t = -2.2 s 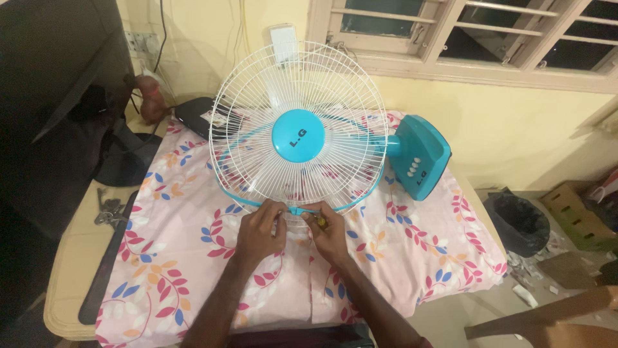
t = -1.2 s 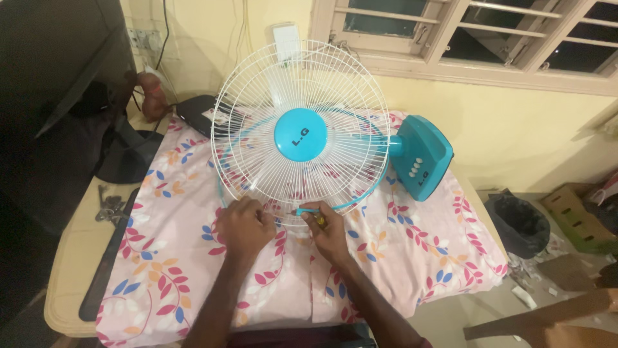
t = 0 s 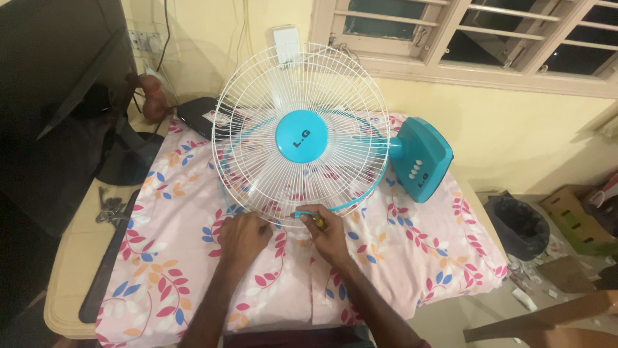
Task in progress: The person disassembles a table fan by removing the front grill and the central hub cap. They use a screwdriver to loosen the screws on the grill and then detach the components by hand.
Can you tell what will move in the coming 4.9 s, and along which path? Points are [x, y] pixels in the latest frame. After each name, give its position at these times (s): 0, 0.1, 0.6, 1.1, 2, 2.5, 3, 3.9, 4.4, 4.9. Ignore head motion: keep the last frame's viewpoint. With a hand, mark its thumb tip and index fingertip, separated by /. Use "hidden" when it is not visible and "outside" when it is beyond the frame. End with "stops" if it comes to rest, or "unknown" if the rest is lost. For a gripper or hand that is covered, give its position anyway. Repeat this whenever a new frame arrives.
yellow-handled screwdriver: [319, 222] [318, 222] [318, 221] [316, 226] [326, 222] [322, 223] [315, 228] [317, 225] [321, 232] [319, 238]
left hand: [266, 226]/[262, 227] [266, 227]/[262, 230] [277, 218]/[275, 214] [285, 220]/[284, 214] [289, 222]/[291, 216] [293, 224]/[293, 218] [290, 224]/[291, 218] [293, 229]/[292, 225] [293, 239]/[302, 230] [298, 236]/[303, 226]
right hand: [302, 217]/[300, 210] [302, 218]/[299, 210] [303, 216]/[302, 208] [300, 222]/[299, 209] [307, 218]/[307, 209] [309, 217]/[309, 211] [318, 223]/[314, 213] [327, 223]/[316, 212] [329, 223]/[317, 212] [318, 227]/[313, 221]

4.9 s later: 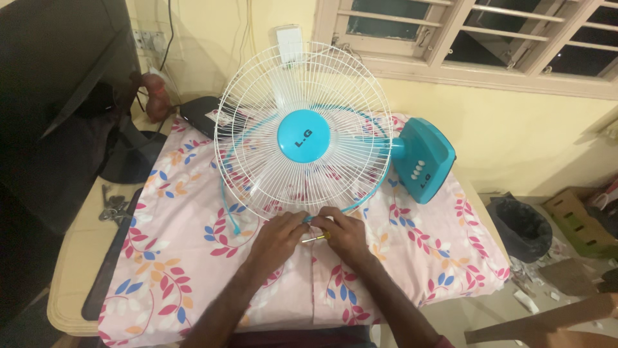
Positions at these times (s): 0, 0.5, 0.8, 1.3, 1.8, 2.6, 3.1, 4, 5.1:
yellow-handled screwdriver: [322, 237] [334, 224] [327, 211] [323, 217] [318, 223] [323, 221] stops
left hand: [301, 234]/[306, 225] [291, 213]/[293, 208] [292, 206]/[294, 198] [293, 208]/[295, 198] [292, 209]/[293, 201] stops
right hand: [321, 226]/[316, 220] [318, 212]/[319, 207] [309, 204]/[309, 195] [308, 209]/[308, 201] [314, 214]/[307, 204] [312, 212]/[309, 203] stops

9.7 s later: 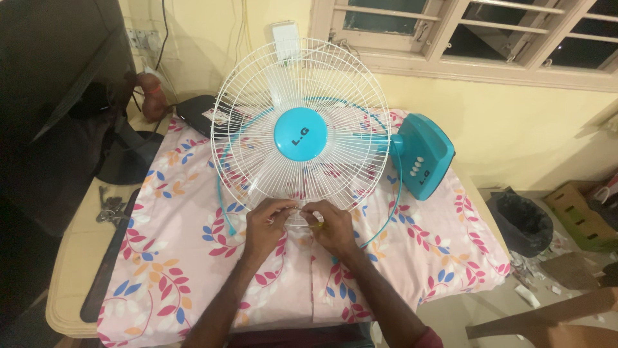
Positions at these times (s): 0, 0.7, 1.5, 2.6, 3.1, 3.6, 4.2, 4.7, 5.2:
teal plastic grill rim ring: [308, 173] [308, 173] [308, 173] [308, 173] [308, 173] [308, 173] [308, 173] [286, 134] [291, 138]
yellow-handled screwdriver: [316, 225] [315, 225] [315, 225] [317, 222] [318, 223] [321, 221] [363, 205] [372, 206] [398, 203]
left hand: [290, 211]/[293, 201] [288, 210]/[293, 201] [289, 211]/[293, 202] [284, 211]/[291, 202] [209, 201]/[209, 190] [237, 208]/[237, 198] [231, 219]/[211, 203] [211, 199]/[212, 198] [199, 195]/[211, 195]
right hand: [304, 215]/[307, 209] [302, 217]/[308, 205] [303, 217]/[309, 204] [307, 211]/[311, 203] [307, 211]/[310, 205] [310, 209]/[312, 203] [356, 188]/[356, 185] [370, 185]/[371, 185] [394, 197]/[417, 195]

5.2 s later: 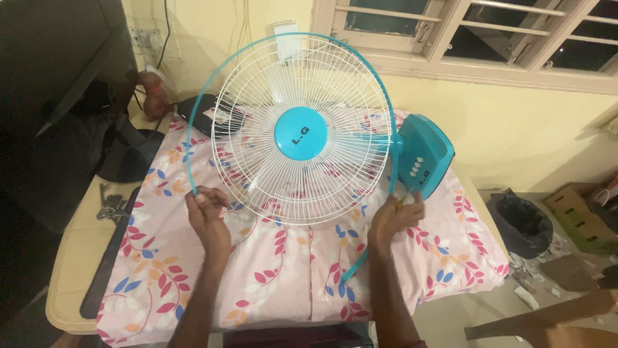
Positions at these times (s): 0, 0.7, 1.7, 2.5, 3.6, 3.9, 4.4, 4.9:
teal plastic grill rim ring: [292, 137] [267, 107] [322, 130] [280, 191] [145, 76] [142, 74] [107, 82] [131, 92]
yellow-handled screwdriver: [398, 203] [387, 203] [371, 202] [351, 212] [342, 217] stops
left hand: [199, 193]/[211, 194] [195, 200]/[199, 201] [275, 226]/[285, 228] [256, 206]/[260, 198] [217, 197]/[225, 191] [209, 195]/[217, 186] [188, 203]/[189, 191] [197, 199]/[198, 198]
right hand: [393, 197]/[417, 195] [382, 187]/[393, 177] [359, 187]/[363, 182] [333, 197]/[343, 173] [328, 204]/[332, 175] [327, 205]/[325, 183] stops

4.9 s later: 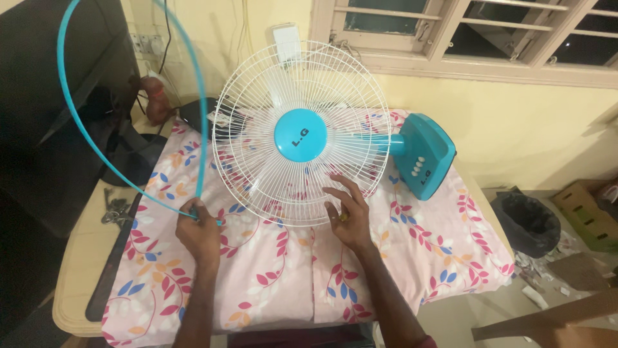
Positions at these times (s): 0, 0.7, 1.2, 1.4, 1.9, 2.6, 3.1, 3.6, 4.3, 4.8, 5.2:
teal plastic grill rim ring: [133, 97] [133, 116] [127, 112] [128, 118] stops
yellow-handled screwdriver: [343, 217] [343, 216] [343, 216] [343, 216] [343, 216] [367, 203] [372, 204] [380, 203] [381, 201] [384, 203] [387, 210]
left hand: [199, 201]/[200, 200] [202, 203]/[172, 198] [187, 210]/[133, 210] [180, 210]/[119, 215] [251, 207]/[251, 188] [253, 208]/[234, 178] [256, 207]/[243, 184] [229, 207]/[217, 179] [218, 212]/[224, 179] [211, 209]/[219, 177] [202, 213]/[203, 173]
right hand: [328, 206]/[325, 188] [328, 206]/[323, 192] [328, 205]/[324, 192] [328, 204]/[324, 192] [328, 204]/[324, 192] [357, 188]/[370, 172] [361, 188]/[381, 171] [361, 185]/[382, 171] [355, 187]/[382, 170] [356, 187]/[377, 181] [362, 192]/[381, 187]

